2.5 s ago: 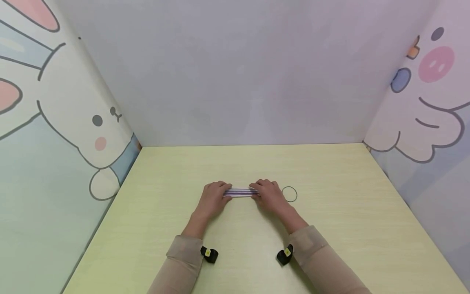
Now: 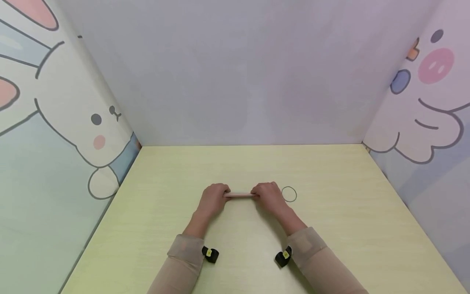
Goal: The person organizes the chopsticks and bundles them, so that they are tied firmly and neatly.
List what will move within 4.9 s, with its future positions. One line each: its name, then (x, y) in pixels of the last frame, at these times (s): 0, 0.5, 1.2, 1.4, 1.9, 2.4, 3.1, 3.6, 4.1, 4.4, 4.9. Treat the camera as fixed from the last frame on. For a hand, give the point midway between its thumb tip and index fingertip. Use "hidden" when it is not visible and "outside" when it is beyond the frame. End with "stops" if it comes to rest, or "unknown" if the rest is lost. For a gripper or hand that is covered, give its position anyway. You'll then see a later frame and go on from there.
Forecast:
bunch of pastel chopsticks: (245, 194) (244, 194) (244, 196) (244, 194) (242, 187) (241, 184) (243, 185) (240, 185) (238, 189) stops
left hand: (230, 198) (228, 197) (228, 198) (227, 195) (222, 188) (219, 180) (222, 185) (219, 184) (219, 186) (217, 188) (222, 189)
right hand: (252, 198) (253, 197) (254, 198) (254, 197) (250, 193) (268, 171) (274, 163) (273, 162) unknown

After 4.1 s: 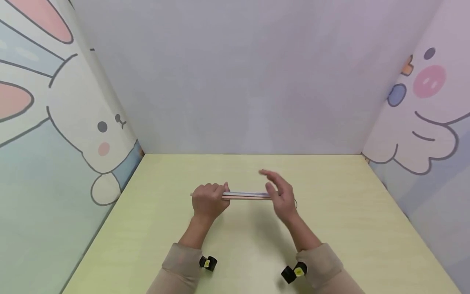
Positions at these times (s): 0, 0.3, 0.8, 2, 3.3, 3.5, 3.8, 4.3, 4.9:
bunch of pastel chopsticks: (239, 195) (237, 196) (238, 196) (234, 196) (233, 196) (233, 195) (234, 193) (231, 189) (230, 189)
thin dark elastic band: (292, 203) (292, 203) (292, 203) (292, 203) (285, 201) (279, 190) (274, 183) (268, 184) (262, 193)

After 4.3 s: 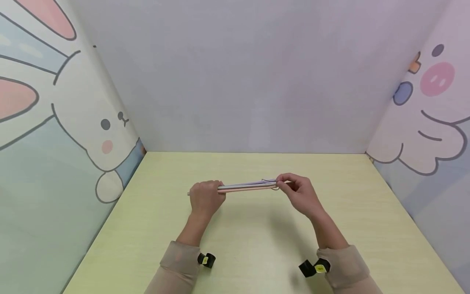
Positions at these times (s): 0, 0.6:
thin dark elastic band: (270, 184) (264, 192)
right hand: (278, 186) (267, 206)

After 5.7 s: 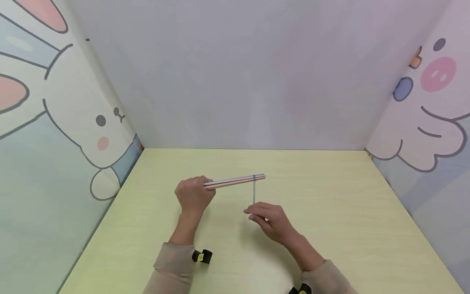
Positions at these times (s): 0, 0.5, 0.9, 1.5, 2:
thin dark elastic band: (254, 187) (258, 183) (260, 186) (263, 189) (263, 190)
right hand: (248, 216) (268, 191) (260, 193) (269, 188) (262, 193)

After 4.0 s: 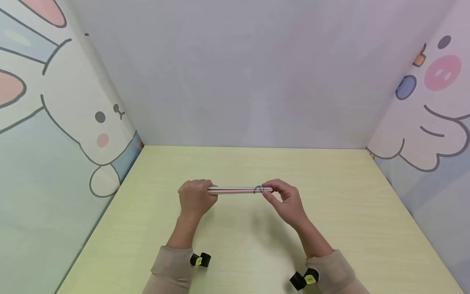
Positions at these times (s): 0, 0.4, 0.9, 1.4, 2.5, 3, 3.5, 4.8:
bunch of pastel chopsticks: (226, 189) (230, 191) (229, 190) (235, 191) (234, 192) (240, 196) (236, 190) (252, 187)
left hand: (208, 190) (210, 193) (211, 191) (215, 193) (216, 186) (222, 190) (220, 184) (234, 180)
right hand: (264, 192) (258, 197) (262, 195) (261, 197) (259, 197) (254, 203) (257, 195) (254, 191)

